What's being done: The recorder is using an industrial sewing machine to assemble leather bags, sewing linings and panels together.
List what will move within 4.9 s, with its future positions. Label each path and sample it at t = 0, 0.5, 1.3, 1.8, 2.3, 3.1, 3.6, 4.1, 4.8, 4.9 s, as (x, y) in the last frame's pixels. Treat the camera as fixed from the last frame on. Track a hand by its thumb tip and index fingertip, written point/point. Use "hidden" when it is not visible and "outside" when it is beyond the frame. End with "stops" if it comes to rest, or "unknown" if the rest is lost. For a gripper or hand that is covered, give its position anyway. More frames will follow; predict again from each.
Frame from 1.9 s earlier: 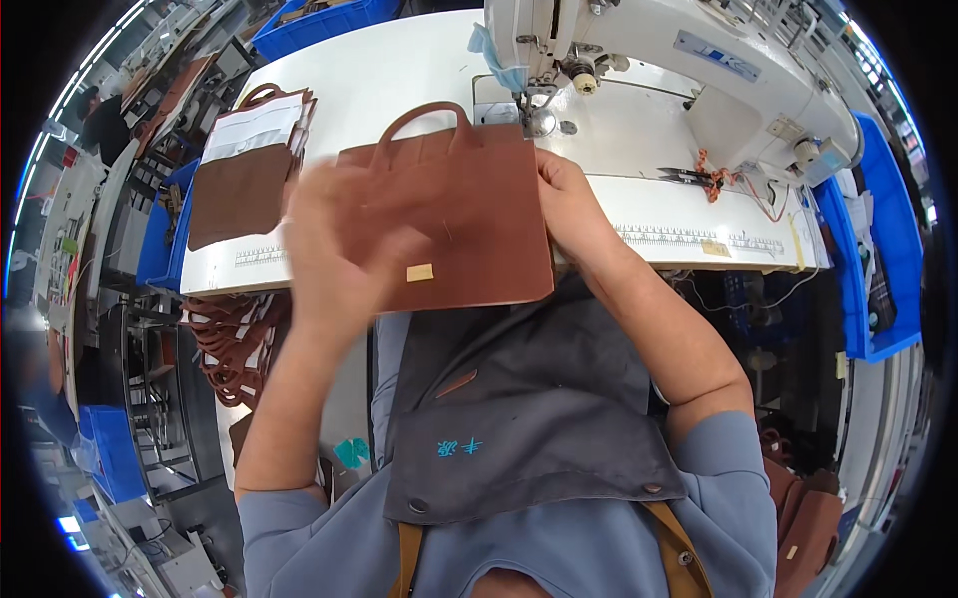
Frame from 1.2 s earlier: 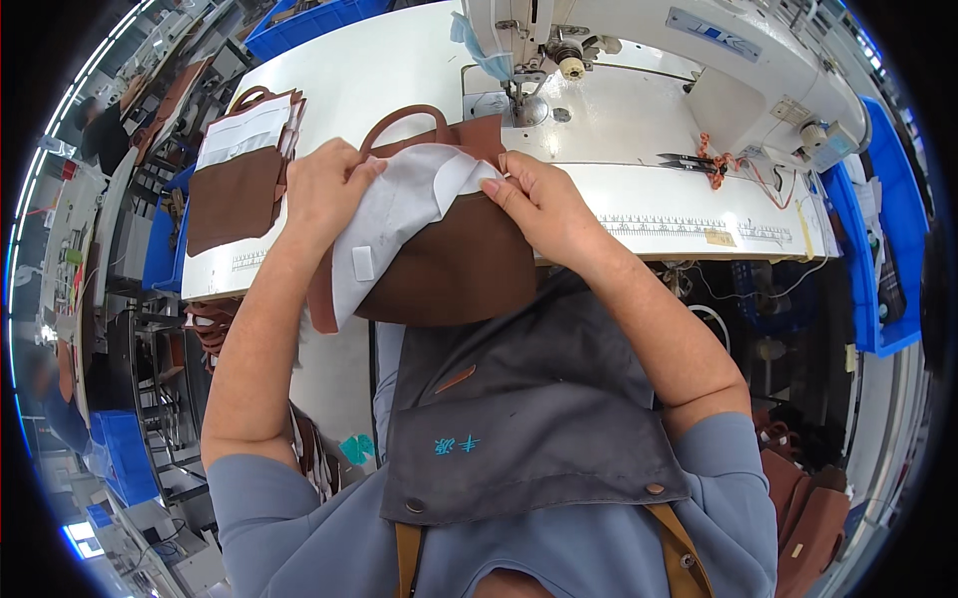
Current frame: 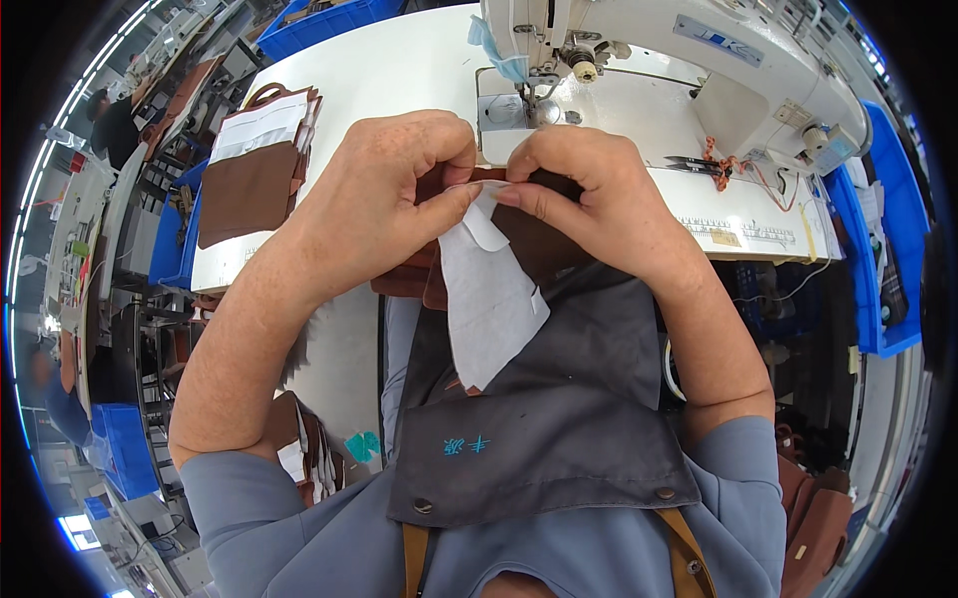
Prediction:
brown leather bag panel with handle and lining: (479, 269) (502, 291) (454, 293) (386, 284) (453, 257) (411, 220) (454, 218) (452, 207) (461, 175) (463, 178)
left hand: (462, 192)/(441, 183) (464, 221)/(433, 215) (412, 215)/(407, 202) (327, 218)/(326, 215) (431, 193)/(421, 176) (451, 144)/(453, 142) (508, 149)/(507, 138) (487, 175)/(505, 146) (508, 130)/(522, 107) (509, 129)/(523, 106)
right hand: (506, 196)/(513, 175) (528, 223)/(549, 214) (456, 212)/(467, 197) (372, 229)/(380, 209) (458, 193)/(471, 162) (468, 200)/(458, 181) (529, 192)/(513, 178) (533, 190)/(519, 172) (545, 151)/(533, 139) (545, 149)/(534, 137)

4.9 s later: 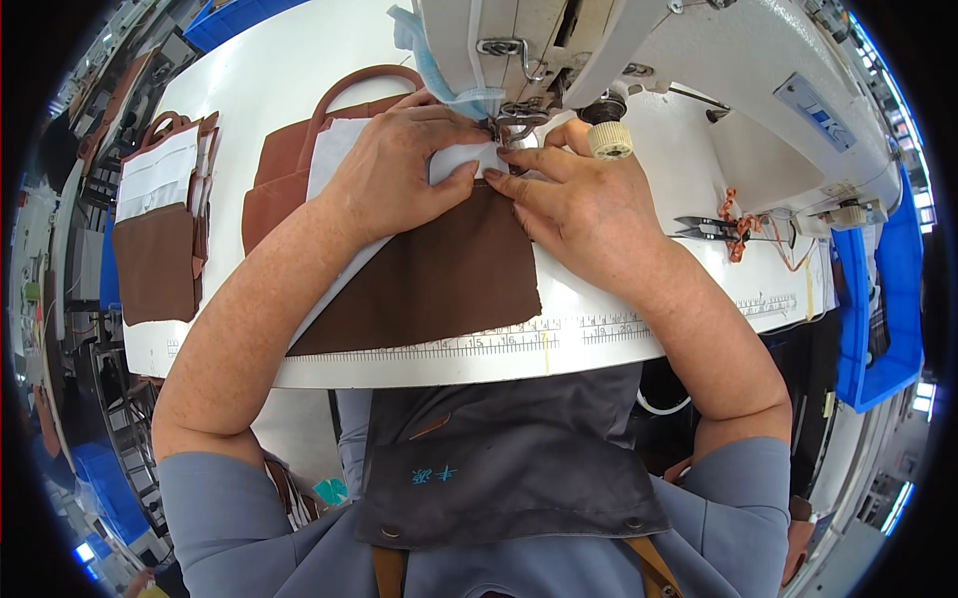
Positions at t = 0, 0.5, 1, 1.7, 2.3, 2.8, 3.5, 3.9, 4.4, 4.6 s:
brown leather bag panel with handle and lining: (401, 247) (401, 239) (400, 232) (372, 172) (386, 142) (385, 115) (399, 123) (402, 117) (399, 289) (390, 310)
left hand: (465, 168)/(486, 134) (465, 166)/(482, 134) (462, 162)/(475, 128) (480, 204)/(487, 156) (443, 160)/(474, 130) (464, 197)/(483, 164) (434, 123)/(423, 73) (401, 121)/(378, 93) (387, 337)/(332, 301) (347, 255)/(316, 204)
right hand: (516, 201)/(501, 183) (516, 200)/(501, 183) (539, 201)/(515, 183) (531, 188)/(518, 164) (531, 184)/(519, 167) (534, 186)/(520, 166) (533, 178)/(520, 151) (540, 176)/(531, 155) (500, 227)/(494, 188) (469, 300)/(475, 215)

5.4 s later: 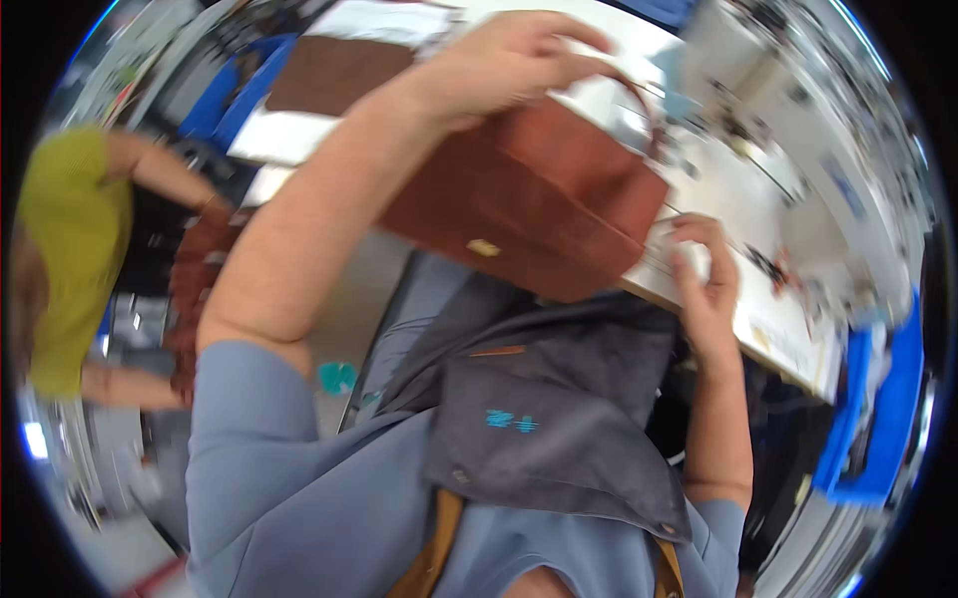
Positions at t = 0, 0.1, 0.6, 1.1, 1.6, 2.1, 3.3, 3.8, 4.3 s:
brown leather bag panel with handle and lining: (524, 197) (564, 204) (383, 256) (284, 315) (274, 314) (297, 313) stops
brown leather bag panel with handle and lining: (356, 60) (356, 60) (356, 60) (356, 60) (356, 60) (379, 63) (216, 101) (513, 218) (585, 233)
left hand: (610, 73)/(615, 61) (632, 79)/(635, 60) (309, 180)/(333, 164) (230, 337)/(223, 342) (269, 292)/(244, 286) (438, 9)/(421, 3) (119, 42)/(133, 87) (599, 150)/(577, 132) (598, 175)/(602, 165)
right hand: (668, 262)/(671, 238) (667, 247)/(674, 200) (577, 176)/(590, 134) (593, 198)/(586, 189) (555, 181)/(548, 173) (464, 72)/(467, 48) (414, 59)/(421, 30) (611, 191)/(597, 179) (725, 223)/(706, 204)

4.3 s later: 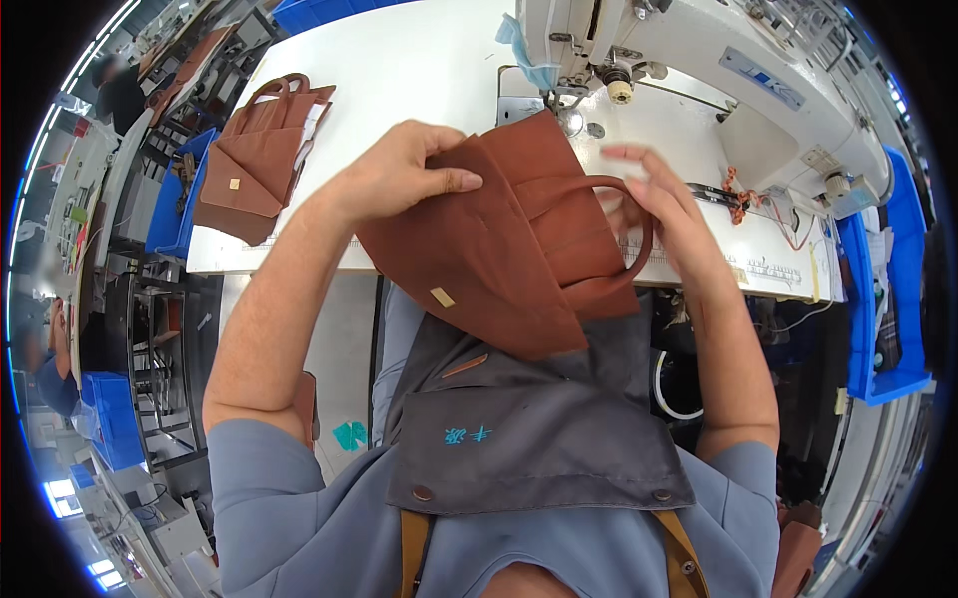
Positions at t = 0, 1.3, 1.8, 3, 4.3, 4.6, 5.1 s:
brown leather bag panel with handle and lining: (501, 239) (514, 291) (508, 307) (496, 308) (535, 247) stops
left hand: (477, 186)/(482, 171) (529, 215)/(526, 197) (530, 229)/(524, 217) (493, 243)/(485, 233) (537, 125)/(537, 118) stops
right hand: (624, 174)/(604, 160) (556, 213)/(572, 197) (558, 236)/(565, 217) (544, 244)/(565, 242) (575, 140)/(566, 132) (575, 139)/(569, 133) (573, 138)/(580, 133)

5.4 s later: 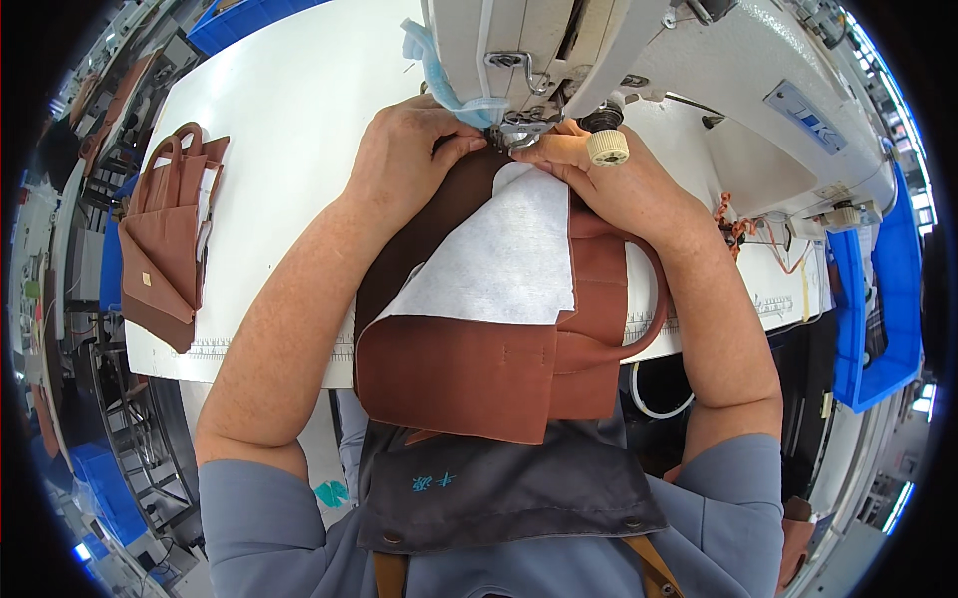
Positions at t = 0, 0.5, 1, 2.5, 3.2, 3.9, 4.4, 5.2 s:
brown leather bag panel with handle and lining: (482, 292) (484, 281) (397, 217) (367, 173) (364, 174) (379, 177) (374, 169) (374, 168)
left hand: (474, 143)/(471, 136) (475, 148)/(456, 129) (476, 208)/(465, 144) (474, 194)/(488, 171) (483, 166)/(499, 166) (469, 195)/(490, 180) (469, 177)/(486, 164) (477, 163)/(485, 156)
right hand: (533, 163)/(531, 156) (549, 167)/(549, 157) (526, 216)/(525, 189) (532, 200)/(534, 164) (527, 183)/(523, 164) (522, 194)/(524, 184) (526, 183)/(528, 169) (598, 99)/(566, 126)

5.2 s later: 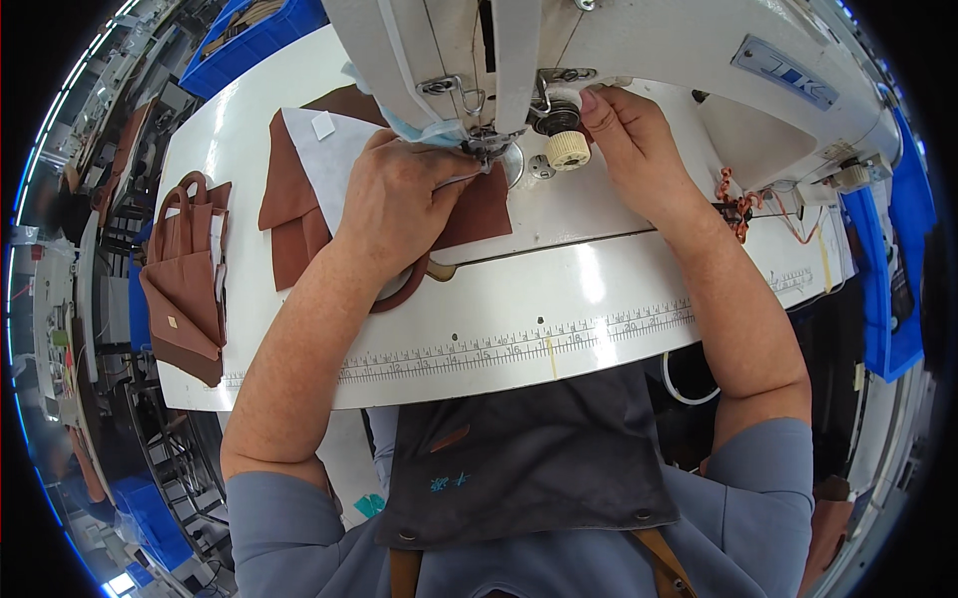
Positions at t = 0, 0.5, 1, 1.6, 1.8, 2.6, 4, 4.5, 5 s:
brown leather bag panel with handle and lining: (367, 194) (355, 191) (367, 286) (371, 318) (368, 317) (382, 335) (403, 333) (434, 409) (447, 442)
left hand: (465, 174)/(473, 167) (456, 183)/(462, 171) (483, 227)/(475, 226) (237, 293)/(250, 297) (246, 307)/(258, 311) (287, 380)/(242, 329) (475, 290)/(437, 213) (457, 332)/(425, 312) (400, 397)/(384, 402)
right hand: (566, 92)/(544, 124) (547, 92)/(540, 126) (567, 111)/(571, 136) (495, 234)/(462, 248) (489, 249)/(459, 263) (518, 274)/(463, 236) (488, 267)/(490, 232) (486, 314)/(502, 304) (463, 378)/(477, 362)

